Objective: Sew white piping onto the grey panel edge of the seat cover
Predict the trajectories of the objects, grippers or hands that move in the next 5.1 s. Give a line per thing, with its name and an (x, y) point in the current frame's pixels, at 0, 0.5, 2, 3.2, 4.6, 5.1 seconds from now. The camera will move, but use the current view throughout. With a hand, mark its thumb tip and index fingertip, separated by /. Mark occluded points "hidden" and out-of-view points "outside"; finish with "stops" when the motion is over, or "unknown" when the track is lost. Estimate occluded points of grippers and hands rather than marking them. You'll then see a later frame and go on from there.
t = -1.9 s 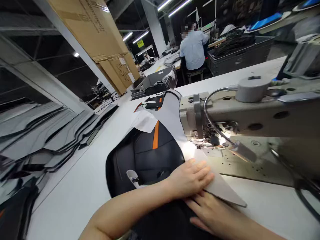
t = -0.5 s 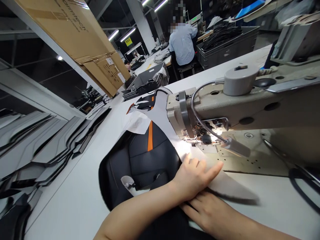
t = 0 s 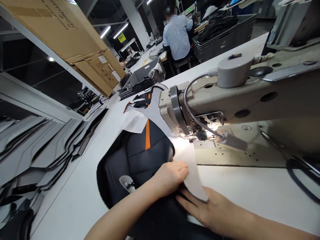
black and grey seat cover with orange stripe: (149, 159) (150, 158) (149, 143) (150, 132) (131, 184) (128, 187)
left hand: (185, 175)/(188, 174) (185, 182)/(191, 170) (185, 156)/(190, 155) (186, 138)/(187, 140) (176, 184)/(163, 187) (155, 169)/(171, 182)
right hand: (195, 207)/(178, 198) (194, 204)/(179, 195) (190, 189)/(183, 175) (193, 189)/(182, 176) (184, 205)/(179, 201) (182, 174)/(170, 161)

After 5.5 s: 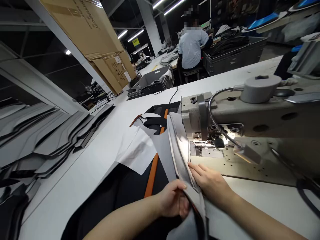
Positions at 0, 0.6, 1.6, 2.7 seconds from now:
black and grey seat cover with orange stripe: (149, 180) (140, 171) (153, 178) (168, 172)
left hand: (189, 185)/(192, 213) (175, 169)/(178, 164) (195, 160)/(197, 158) (205, 162)/(206, 160)
right hand: (200, 174)/(188, 170) (190, 176)/(181, 167) (212, 178)/(197, 168) (158, 224)/(141, 215)

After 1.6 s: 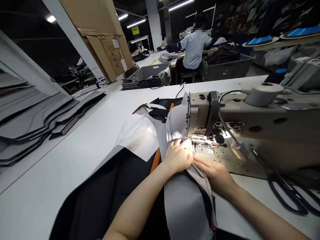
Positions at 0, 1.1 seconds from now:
black and grey seat cover with orange stripe: (147, 170) (160, 166)
left hand: (190, 154)/(191, 153) (199, 157)/(199, 155)
right hand: (203, 171)/(191, 162) (156, 211)/(139, 203)

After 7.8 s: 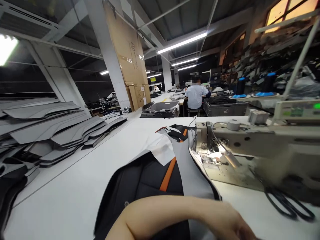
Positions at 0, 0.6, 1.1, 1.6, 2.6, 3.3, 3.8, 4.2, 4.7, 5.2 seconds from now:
black and grey seat cover with orange stripe: (167, 161) (168, 167) (169, 172) (175, 168) hidden (170, 168) (170, 170) (172, 160) (172, 162) (171, 166)
white piping strip: hidden (240, 230) (217, 196) (216, 197) (220, 199) (222, 194) (221, 193) (221, 191) (225, 192) (226, 195)

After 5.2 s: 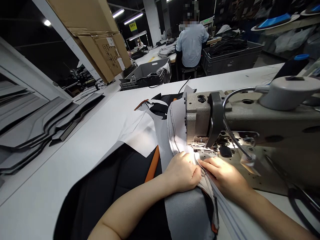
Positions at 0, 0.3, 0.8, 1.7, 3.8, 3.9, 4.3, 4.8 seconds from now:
black and grey seat cover with orange stripe: (147, 172) (148, 158) (146, 152) (149, 156) (146, 153) (146, 153) (149, 148) (148, 159)
white piping strip: (225, 208) (219, 198) (213, 220) (220, 203) hidden (221, 217) (225, 230) (219, 210)
left hand: (198, 168)/(191, 175) (194, 159)/(187, 165) (191, 156)/(187, 162) (195, 161)/(189, 167) (179, 162)/(184, 165) (179, 156)/(179, 160) (187, 162)/(185, 158) (196, 188)/(196, 176)
right hand: (205, 170)/(197, 163) (205, 164)/(196, 157) (193, 191)/(184, 189) (205, 162)/(199, 159) unknown

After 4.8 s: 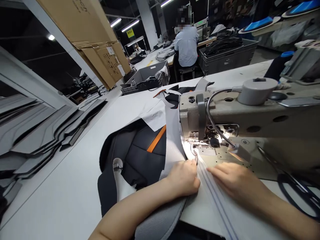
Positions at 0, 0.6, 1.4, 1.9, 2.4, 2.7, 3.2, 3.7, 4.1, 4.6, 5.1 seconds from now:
white piping strip: (216, 197) (210, 193) (210, 209) (211, 201) (211, 197) (211, 199) (211, 196) (210, 194) (207, 196) (213, 195) (209, 193)
left hand: (195, 179)/(195, 169) (195, 169)/(194, 163) (198, 223)/(190, 216) (199, 199)/(195, 170) (198, 188)/(195, 165) (199, 181)/(194, 158) (199, 177)/(194, 157) (199, 168)/(195, 155) (183, 199)/(188, 172) (199, 189)/(197, 170) (194, 188)/(196, 169)
right hand: (217, 176)/(207, 174) (202, 158)/(193, 153) (187, 172)/(190, 178) (199, 159)/(204, 166) (199, 163)/(194, 155) (200, 164)/(207, 172) (200, 161)/(195, 153) (200, 157)/(194, 150) (196, 166)/(206, 176) (206, 158)/(202, 154) (200, 162)/(193, 157)

